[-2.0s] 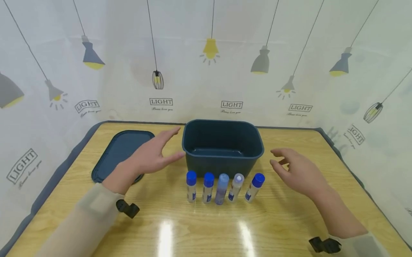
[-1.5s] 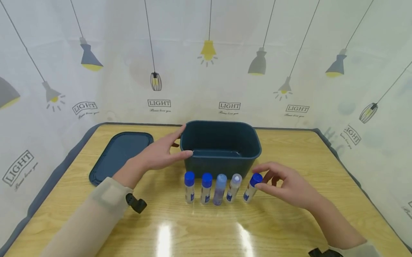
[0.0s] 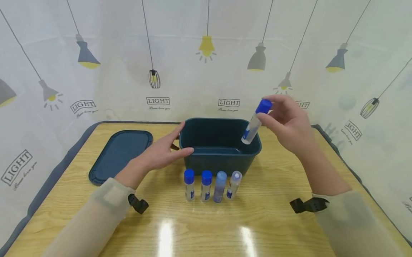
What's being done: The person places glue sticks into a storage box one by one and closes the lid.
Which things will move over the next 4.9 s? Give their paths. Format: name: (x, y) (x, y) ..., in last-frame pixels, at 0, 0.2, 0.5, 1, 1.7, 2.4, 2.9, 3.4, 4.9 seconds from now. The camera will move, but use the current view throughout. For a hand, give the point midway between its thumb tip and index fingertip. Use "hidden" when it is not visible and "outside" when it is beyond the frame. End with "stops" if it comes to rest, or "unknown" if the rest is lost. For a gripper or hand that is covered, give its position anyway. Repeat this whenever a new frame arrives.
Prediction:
clear glue stick with dark blue cap: (256, 122) (239, 121) (225, 126) (210, 133) (204, 138) stops
right hand: (258, 110) (241, 110) (225, 116) (210, 124) (204, 131) (202, 131) (203, 131) (205, 126) (232, 174)

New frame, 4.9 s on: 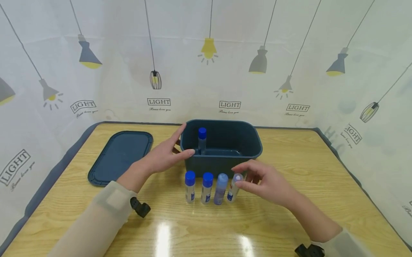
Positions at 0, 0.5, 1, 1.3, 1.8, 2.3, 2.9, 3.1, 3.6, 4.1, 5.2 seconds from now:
clear glue stick with translucent white cap: (234, 188) (235, 187) (236, 187) (242, 184) (252, 170) (249, 148) (239, 129) (235, 130) (224, 134) (219, 135) (216, 142)
right hand: (234, 176) (234, 179) (236, 180) (242, 176) (252, 161) (250, 137) (239, 117) (234, 119) (223, 124) (218, 127) (216, 134)

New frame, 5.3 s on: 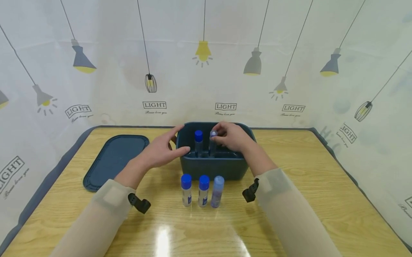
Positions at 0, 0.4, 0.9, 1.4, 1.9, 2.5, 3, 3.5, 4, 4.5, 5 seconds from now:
light blue glue stick: (218, 191) (218, 191) (218, 191) (218, 191) (218, 191) (218, 191) (218, 191) (218, 192) (224, 187) (234, 165) (237, 137)
right hand: (212, 136) (213, 136) (212, 135) (216, 124) (221, 133) (225, 161) (217, 179) (217, 183) (224, 178) (235, 154) (238, 127)

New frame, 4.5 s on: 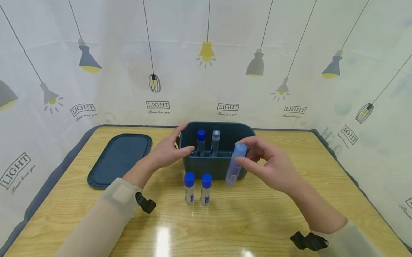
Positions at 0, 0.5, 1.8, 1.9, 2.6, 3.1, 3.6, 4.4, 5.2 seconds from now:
light blue glue stick: (236, 163) (239, 136) (231, 139) stops
right hand: (237, 154) (241, 126) (231, 131) (230, 132) (230, 135) (231, 133) (232, 129) (231, 127) (206, 177)

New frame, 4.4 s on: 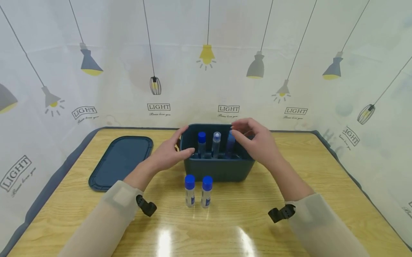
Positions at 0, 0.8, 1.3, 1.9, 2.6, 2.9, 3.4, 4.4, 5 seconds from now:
clear glue stick with dark blue cap: (207, 192) (207, 192) (206, 192) (211, 193) (222, 172) (225, 160) (229, 135) (206, 146) (205, 152)
right hand: (231, 129) (207, 179) (206, 182) (209, 185) (223, 163) (226, 149) (229, 124) (204, 140) (203, 147)

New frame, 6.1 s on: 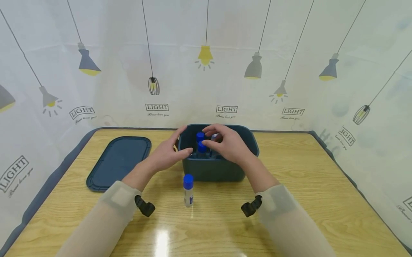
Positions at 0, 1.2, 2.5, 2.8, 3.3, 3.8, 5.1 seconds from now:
clear glue stick with dark blue cap: (189, 191) (189, 191) (200, 183) (209, 169) (224, 147) (238, 132) (218, 148)
right hand: (204, 137) (188, 179) (201, 173) (210, 160) (226, 136) (238, 121) (216, 143)

